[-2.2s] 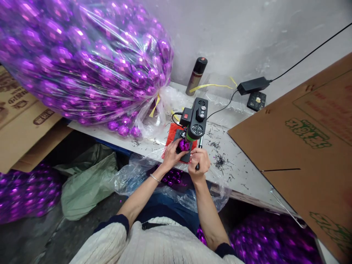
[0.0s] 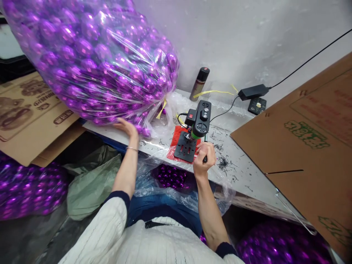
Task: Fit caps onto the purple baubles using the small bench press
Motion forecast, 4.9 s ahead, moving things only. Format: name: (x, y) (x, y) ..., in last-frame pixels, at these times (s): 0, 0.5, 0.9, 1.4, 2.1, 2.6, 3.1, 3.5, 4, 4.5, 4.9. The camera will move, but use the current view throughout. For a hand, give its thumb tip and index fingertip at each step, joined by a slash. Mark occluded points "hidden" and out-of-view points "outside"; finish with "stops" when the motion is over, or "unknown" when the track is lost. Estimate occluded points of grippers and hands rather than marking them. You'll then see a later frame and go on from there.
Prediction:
purple bauble: hidden hidden hidden (164, 135) (183, 144) (185, 144) stops
black-handled press lever: (205, 158) (204, 159) (203, 160) (204, 159) (205, 159) (210, 155) (212, 153) (209, 157) (201, 161) stops
left hand: (118, 118)/(118, 120) (149, 115)/(151, 111) (161, 118)/(159, 110) (162, 133)/(164, 129) (186, 149)/(182, 139) (188, 150)/(186, 138) (190, 153)/(189, 139) stops
right hand: (204, 147)/(197, 154) (202, 149)/(196, 154) (202, 149)/(195, 155) (202, 149)/(196, 154) (201, 149)/(195, 154) (206, 144)/(199, 149) (208, 142)/(200, 148) (205, 146)/(198, 151) (199, 153)/(193, 156) stops

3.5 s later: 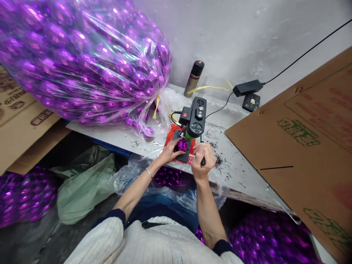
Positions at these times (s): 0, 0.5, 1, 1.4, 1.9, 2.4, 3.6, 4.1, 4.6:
black-handled press lever: (203, 161) (196, 164) (195, 165) (195, 164) (195, 165) (194, 163) (194, 162) (207, 155) (199, 162)
left hand: (185, 153)/(183, 139) (185, 153)/(183, 139) (185, 153)/(183, 139) (185, 153)/(183, 139) (184, 152)/(183, 139) (185, 152)/(183, 138) (185, 151)/(183, 138) (183, 159)/(180, 143) (166, 156)/(169, 151)
right hand: (199, 149)/(192, 154) (194, 155)/(188, 158) (194, 156)/(188, 159) (194, 156)/(188, 159) (194, 156)/(188, 159) (193, 154)/(188, 157) (192, 155)/(186, 157) (205, 143)/(197, 154) (198, 151)/(191, 158)

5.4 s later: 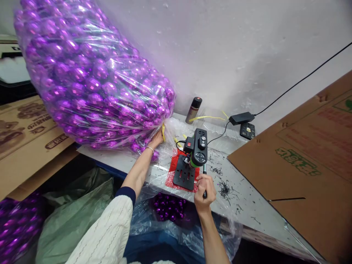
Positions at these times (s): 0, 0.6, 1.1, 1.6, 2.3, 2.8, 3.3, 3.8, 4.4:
purple bauble: hidden (159, 139) (158, 138) (176, 170) (187, 170) (187, 171) (187, 171) (187, 171) (184, 189)
black-handled press lever: (205, 193) (205, 193) (208, 191) (209, 191) (210, 191) (207, 194) (204, 195) (204, 195) (213, 188)
right hand: (204, 181)/(196, 189) (203, 181)/(196, 188) (204, 179)/(198, 186) (205, 179)/(198, 184) (205, 179)/(198, 182) (203, 182)/(197, 186) (201, 185)/(195, 187) (201, 185)/(195, 188) (210, 174)/(203, 184)

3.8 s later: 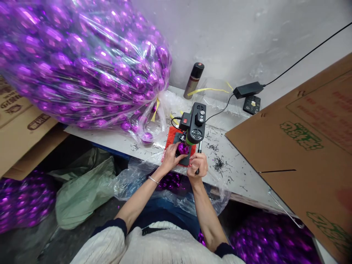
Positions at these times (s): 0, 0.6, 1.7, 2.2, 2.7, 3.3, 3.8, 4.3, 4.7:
purple bauble: (183, 148) (179, 165) hidden hidden hidden hidden hidden hidden hidden
purple bauble: (147, 137) (147, 137) (148, 136) (159, 144) (177, 150) (180, 150) (183, 148) stops
black-handled press lever: (197, 170) (207, 164) (200, 167) (201, 167) (203, 168) (203, 167) (204, 168) (198, 170) (198, 170)
left hand: (185, 154)/(181, 143) (184, 176)/(179, 156) (154, 133)/(151, 130) (154, 141)/(162, 143) (182, 155)/(176, 144) (184, 155)/(180, 144) stops
right hand: (195, 161)/(190, 164) (205, 151)/(197, 160) (199, 156)/(191, 162) (200, 156)/(191, 161) (199, 156)/(192, 161) (199, 156)/(192, 161) (199, 156)/(192, 161) (196, 159)/(190, 163) (195, 162)/(189, 163)

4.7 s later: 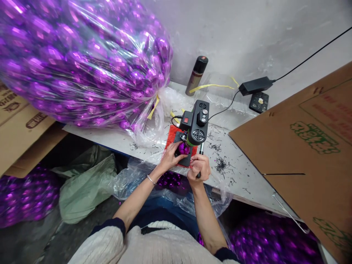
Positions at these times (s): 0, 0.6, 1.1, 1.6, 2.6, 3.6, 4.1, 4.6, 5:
purple bauble: hidden hidden hidden hidden hidden (170, 149) (181, 147) (180, 148) (177, 144)
black-handled press lever: (199, 173) (198, 173) (211, 167) (202, 171) (200, 172) (205, 171) (211, 167) stops
left hand: (187, 155)/(183, 142) (186, 155)/(183, 142) (186, 156)/(181, 142) (159, 157)/(161, 152) (151, 118)/(152, 109) (174, 150)/(173, 143) (185, 154)/(180, 142) (185, 155)/(181, 143) (180, 146)/(177, 141)
right hand: (196, 164)/(189, 165) (196, 164)/(189, 165) (207, 154)/(197, 161) (200, 158)/(192, 165) (199, 160)/(191, 165) (202, 159)/(194, 164) (206, 154)/(198, 162) stops

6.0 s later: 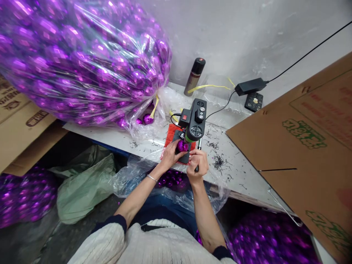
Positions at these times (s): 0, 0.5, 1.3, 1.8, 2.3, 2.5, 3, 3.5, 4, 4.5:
purple bauble: (183, 146) (182, 146) (180, 154) hidden hidden hidden hidden hidden hidden hidden
purple bauble: (149, 119) (149, 119) (149, 119) (149, 118) (149, 122) (155, 136) (169, 146) (171, 142) (173, 142) (181, 146)
black-handled press lever: (197, 167) (196, 168) (208, 162) (201, 164) (201, 165) (201, 165) (201, 166) (210, 159) (208, 161) (207, 162)
left hand: (186, 151)/(182, 140) (186, 152)/(182, 141) (184, 163)/(179, 147) (148, 116)/(148, 115) (157, 125)/(150, 115) (165, 141)/(156, 127) (165, 141)/(165, 139) (169, 138)/(169, 137) (178, 142)/(172, 136) (185, 152)/(181, 140)
right hand: (194, 158)/(188, 160) (195, 159)/(189, 161) (205, 148)/(196, 157) (200, 153)/(192, 160) (200, 154)/(192, 160) (199, 154)/(191, 160) (199, 154)/(192, 160) (205, 145)/(197, 154) (204, 147)/(196, 155) (202, 150)/(195, 155)

